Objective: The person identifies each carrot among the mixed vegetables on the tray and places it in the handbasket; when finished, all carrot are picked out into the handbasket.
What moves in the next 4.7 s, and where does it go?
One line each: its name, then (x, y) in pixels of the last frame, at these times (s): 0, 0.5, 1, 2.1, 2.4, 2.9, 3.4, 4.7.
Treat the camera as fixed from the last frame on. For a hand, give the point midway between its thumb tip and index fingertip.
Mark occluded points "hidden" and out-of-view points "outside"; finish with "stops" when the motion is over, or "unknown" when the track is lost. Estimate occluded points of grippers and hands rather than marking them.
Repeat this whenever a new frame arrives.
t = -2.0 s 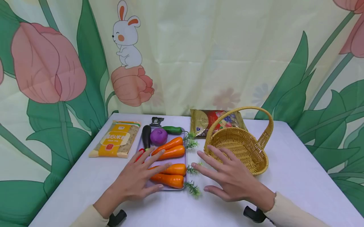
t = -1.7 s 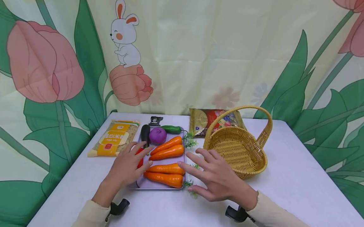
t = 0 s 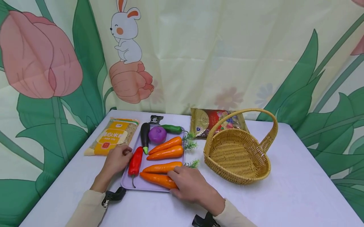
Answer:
orange carrot with green leaves: (162, 180) (161, 183) (164, 182) (202, 160) (215, 154) (229, 147) (231, 144) (220, 146)
right hand: (172, 186) (172, 185) (173, 182) (214, 157) (227, 149) (242, 141) (244, 139) (228, 139)

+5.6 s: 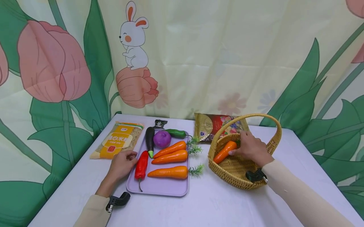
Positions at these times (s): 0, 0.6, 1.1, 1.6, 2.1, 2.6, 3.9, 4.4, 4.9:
orange carrot with green leaves: (171, 172) (171, 172) (171, 172) (171, 172) (171, 172) (171, 172) (170, 170) (177, 168) (192, 163)
right hand: (237, 146) (238, 137) (235, 147) (225, 156) (204, 165) (190, 171) (180, 170) (186, 165) (201, 158)

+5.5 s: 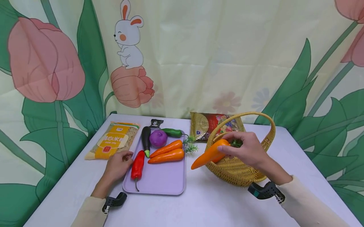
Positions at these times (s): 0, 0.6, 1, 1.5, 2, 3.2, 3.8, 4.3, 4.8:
orange carrot with green leaves: (212, 154) (236, 144) (235, 152) (231, 156) stops
right hand: (223, 145) (249, 136) (247, 144) (240, 149) (236, 152) (236, 151) (236, 147) (232, 142) (224, 147)

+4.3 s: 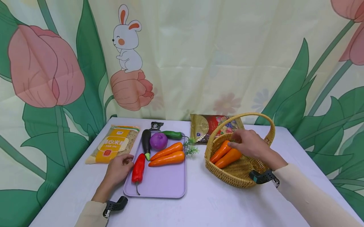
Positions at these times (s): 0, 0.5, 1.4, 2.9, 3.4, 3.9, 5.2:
orange carrot with green leaves: (169, 159) (169, 159) (169, 159) (168, 161) (168, 164) (169, 162) (191, 164)
right hand: (232, 143) (224, 148) (199, 163) (179, 160) (177, 162) (179, 163) (202, 165)

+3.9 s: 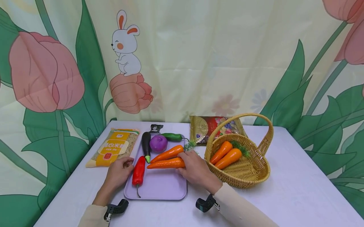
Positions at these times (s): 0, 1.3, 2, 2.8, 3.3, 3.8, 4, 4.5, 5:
orange carrot with green leaves: (169, 163) (191, 166) (222, 163) (239, 158) (239, 161) (234, 160) stops
right hand: (179, 164) (201, 166) (231, 163) (249, 158) (248, 161) (240, 159) (241, 160) (242, 159) (245, 156)

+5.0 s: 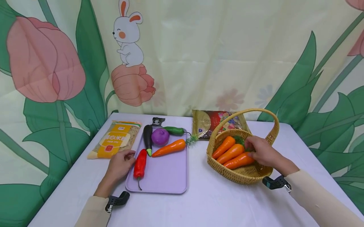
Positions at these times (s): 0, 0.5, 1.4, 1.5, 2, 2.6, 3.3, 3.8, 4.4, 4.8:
orange carrot with green leaves: (171, 148) (171, 148) (171, 148) (171, 148) (171, 148) (171, 148) (168, 149) (167, 149) (166, 152) (165, 156)
right hand: (248, 153) (250, 150) (233, 151) (228, 152) (202, 157) (179, 154) (178, 148) (178, 147) (178, 152) (176, 155)

